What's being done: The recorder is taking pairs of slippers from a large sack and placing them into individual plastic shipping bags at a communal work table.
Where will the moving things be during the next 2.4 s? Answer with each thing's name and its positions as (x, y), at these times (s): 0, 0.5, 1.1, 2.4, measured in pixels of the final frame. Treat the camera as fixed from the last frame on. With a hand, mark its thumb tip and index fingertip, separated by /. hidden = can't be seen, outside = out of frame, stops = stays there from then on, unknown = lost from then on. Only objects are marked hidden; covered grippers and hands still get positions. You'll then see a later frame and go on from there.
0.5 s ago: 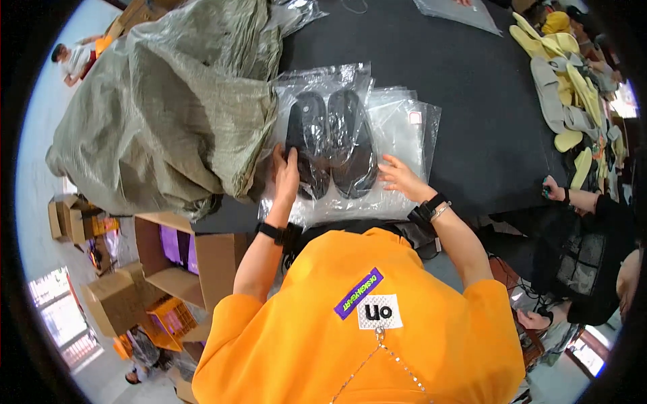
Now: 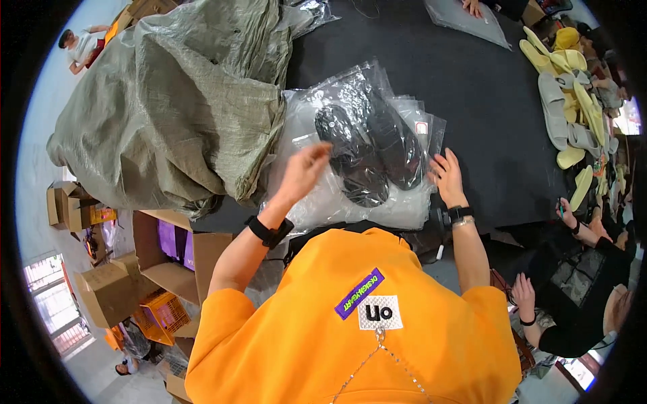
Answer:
pair of black slippers in a clear plastic bag: (368, 145) (372, 142) (371, 161) (384, 165)
left hand: (327, 161)/(326, 144) (349, 117)/(342, 118) (316, 178)/(328, 170) (384, 173)/(394, 164)
right hand: (444, 152)/(442, 151) (443, 166)/(450, 155) (430, 177)/(428, 173) (435, 187)/(432, 178)

